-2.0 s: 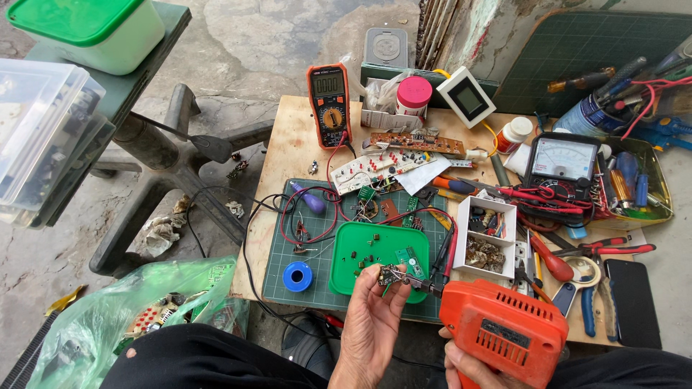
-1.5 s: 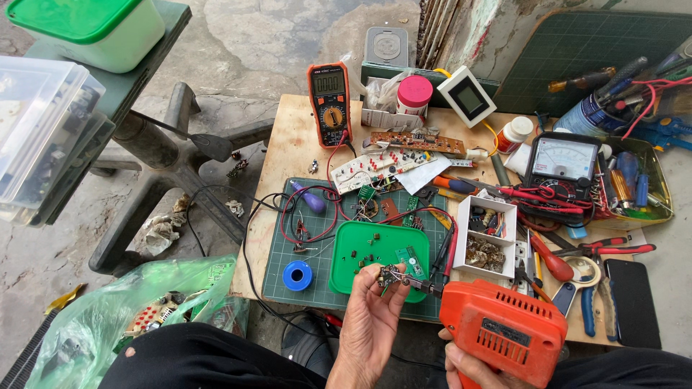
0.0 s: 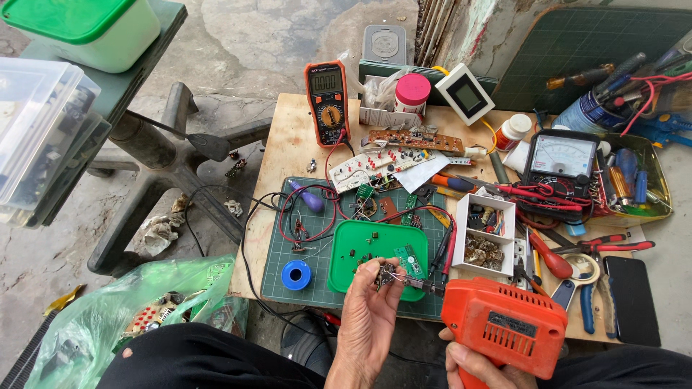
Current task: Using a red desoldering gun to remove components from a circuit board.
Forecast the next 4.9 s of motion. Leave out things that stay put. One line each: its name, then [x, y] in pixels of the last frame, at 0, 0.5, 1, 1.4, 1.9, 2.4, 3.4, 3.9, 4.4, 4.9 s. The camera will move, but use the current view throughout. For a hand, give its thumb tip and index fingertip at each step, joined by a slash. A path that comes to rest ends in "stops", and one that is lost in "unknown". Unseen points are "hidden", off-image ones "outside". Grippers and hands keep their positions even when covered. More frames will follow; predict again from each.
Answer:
red desoldering gun: [504, 325] [516, 323] [520, 323] [520, 325] [520, 328] [520, 329] [516, 330] [512, 331] stops
small round circuit board: [384, 274] [390, 271] [374, 266] [372, 270] [370, 272] [372, 271] [381, 265] [374, 269] [376, 276] [380, 264]
right hand: [454, 342]/[444, 332] [462, 336]/[454, 323] [464, 335]/[454, 322] [462, 339]/[455, 328] [461, 340]/[453, 331] [460, 340]/[449, 336] [458, 339]/[451, 331] stops

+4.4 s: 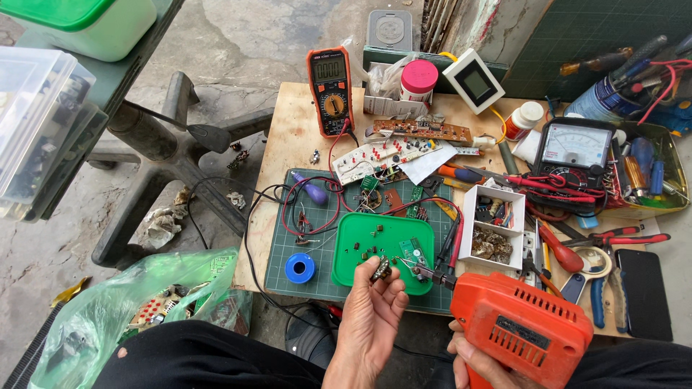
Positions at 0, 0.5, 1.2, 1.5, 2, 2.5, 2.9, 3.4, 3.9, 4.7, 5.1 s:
red desoldering gun: [521, 326] [519, 330] [511, 330] [512, 329] [511, 331] [510, 331] [510, 329] [515, 329] [514, 328] [514, 329] [540, 322]
small round circuit board: [381, 270] [384, 258] [386, 259] [387, 260] [388, 259] [388, 259] [391, 258] [391, 254] [393, 254] [391, 254] [388, 258]
left hand: [376, 257]/[384, 266] [370, 257]/[379, 251] [371, 258]/[379, 249] [371, 257]/[379, 249] [374, 258]/[378, 249] [374, 258]/[378, 249] [382, 260]/[383, 250] [383, 260]/[383, 246] [383, 259]/[383, 247] [382, 259]/[384, 245] [369, 245]/[385, 261]
right hand: [461, 336]/[454, 328] [460, 338]/[453, 326] [453, 340]/[449, 328] [455, 342]/[485, 283] [453, 346]/[452, 322] [453, 345]/[453, 342] [453, 337]/[453, 326] [457, 336]/[487, 286] [459, 336]/[452, 326] [456, 342]/[463, 301] [469, 328]/[467, 357]

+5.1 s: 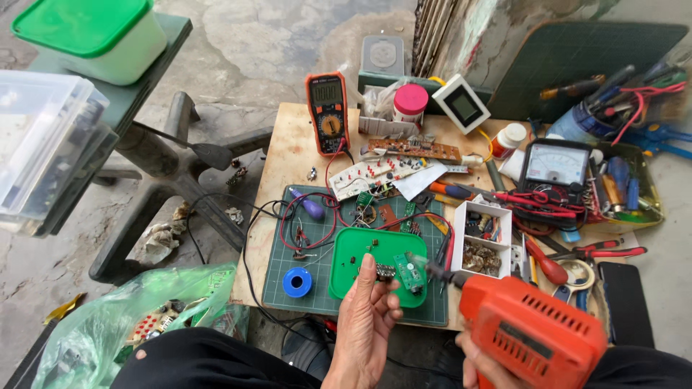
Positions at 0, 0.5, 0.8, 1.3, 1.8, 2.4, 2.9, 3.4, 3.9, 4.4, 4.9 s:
red desoldering gun: [529, 332] [493, 283] [494, 279] [487, 266] [465, 274] [445, 281] [470, 331] [467, 340] [457, 339] stops
small round circuit board: [384, 271] [417, 290] [414, 295] [411, 275] [406, 278] [397, 290] [376, 282] stops
left hand: [366, 259]/[381, 275] [402, 254]/[420, 293] [401, 257]/[401, 306] [414, 291]/[405, 265] [401, 296]/[399, 278] [392, 303]/[390, 293] [376, 297]/[370, 282] [375, 298]/[364, 278] [373, 301]/[364, 290] stops
right hand: [462, 339]/[461, 367] [428, 304]/[429, 298] [430, 299]/[421, 288] [427, 283]/[425, 274] [414, 291]/[418, 294] [407, 299]/[412, 302] [426, 341]/[425, 369] [423, 350]/[427, 350] [416, 352]/[419, 360] [415, 349]/[419, 346] [416, 349]/[422, 346]

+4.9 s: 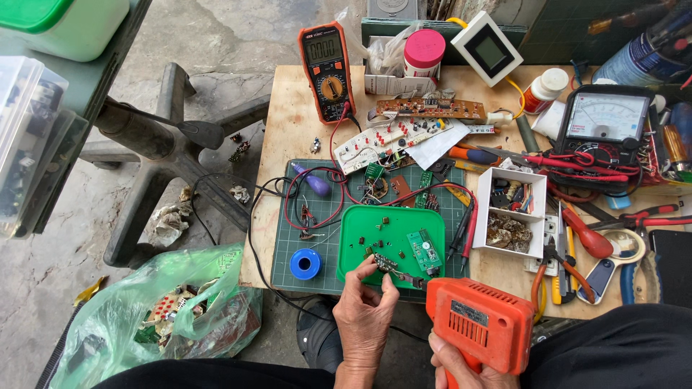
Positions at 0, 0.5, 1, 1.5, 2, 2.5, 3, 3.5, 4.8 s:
red desoldering gun: [478, 322] [479, 320] [476, 318] [475, 317] [492, 317] [502, 317] [517, 321] [523, 321] [526, 321]
small round circuit board: [384, 264] [384, 262] [384, 262] [384, 266] [384, 267] [386, 265] [385, 247] [392, 261] [423, 293]
left hand: [385, 280]/[375, 270] [384, 277]/[375, 263] [383, 276]/[376, 262] [380, 276]/[380, 262] [391, 282]/[382, 257] [400, 274]/[384, 258] [390, 258]/[382, 241] [389, 269]/[386, 253] [414, 302]/[415, 284]
right hand: [433, 333]/[439, 330] [434, 332]/[438, 342] [432, 333]/[435, 357] [432, 330]/[431, 349] [448, 326]/[439, 343] [451, 327]/[442, 345] [460, 325]/[449, 345] [465, 327]/[459, 325] [466, 325]/[458, 319]

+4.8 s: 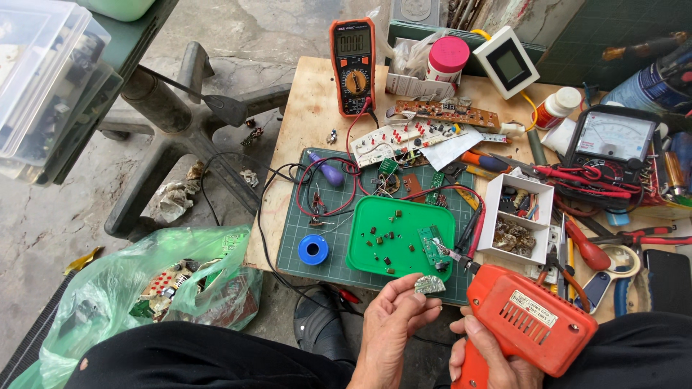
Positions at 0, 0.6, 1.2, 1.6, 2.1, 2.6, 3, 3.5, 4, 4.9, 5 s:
left hand: [421, 293]/[422, 278] [413, 295]/[418, 278] [417, 299]/[420, 278] [420, 300]/[420, 278] [404, 283]/[412, 289] [403, 283]/[413, 296] [403, 282]/[421, 299] [414, 291]/[420, 290] [412, 287]/[418, 299] [410, 285]/[425, 303] [410, 285]/[431, 305]

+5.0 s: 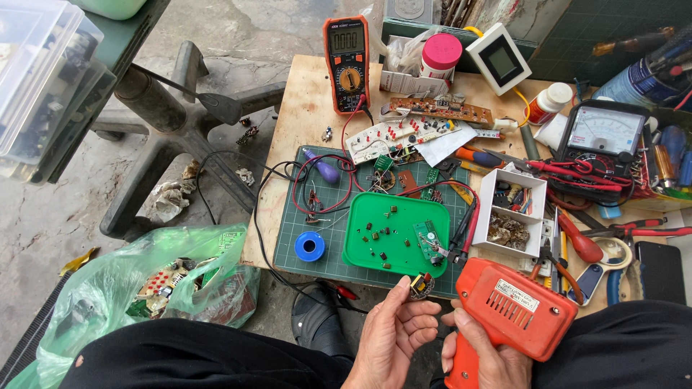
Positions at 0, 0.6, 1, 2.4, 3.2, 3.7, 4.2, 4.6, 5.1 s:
red desoldering gun: [516, 308] [515, 308] [516, 309] [516, 308] [516, 308] [515, 308] [502, 302] [494, 300] [493, 299]
small round circuit board: [421, 285] [420, 287] [424, 290] [431, 287] [436, 290] [421, 295] [420, 298] [433, 303] [431, 305]
left hand: [406, 279]/[427, 299] [411, 287]/[418, 281] [413, 286]/[423, 283] [416, 285]/[426, 282] [431, 294]/[432, 280] [411, 291]/[426, 282] [403, 288]/[424, 293] [417, 299]/[427, 301] [416, 300]/[432, 295]
right hand: [459, 311]/[451, 308] [459, 310]/[446, 313] [459, 311]/[450, 306] [459, 310]/[447, 310] [459, 310]/[447, 309] [459, 311]/[448, 312] [441, 315]/[438, 300] [434, 312]/[442, 318] [432, 314]/[438, 312]

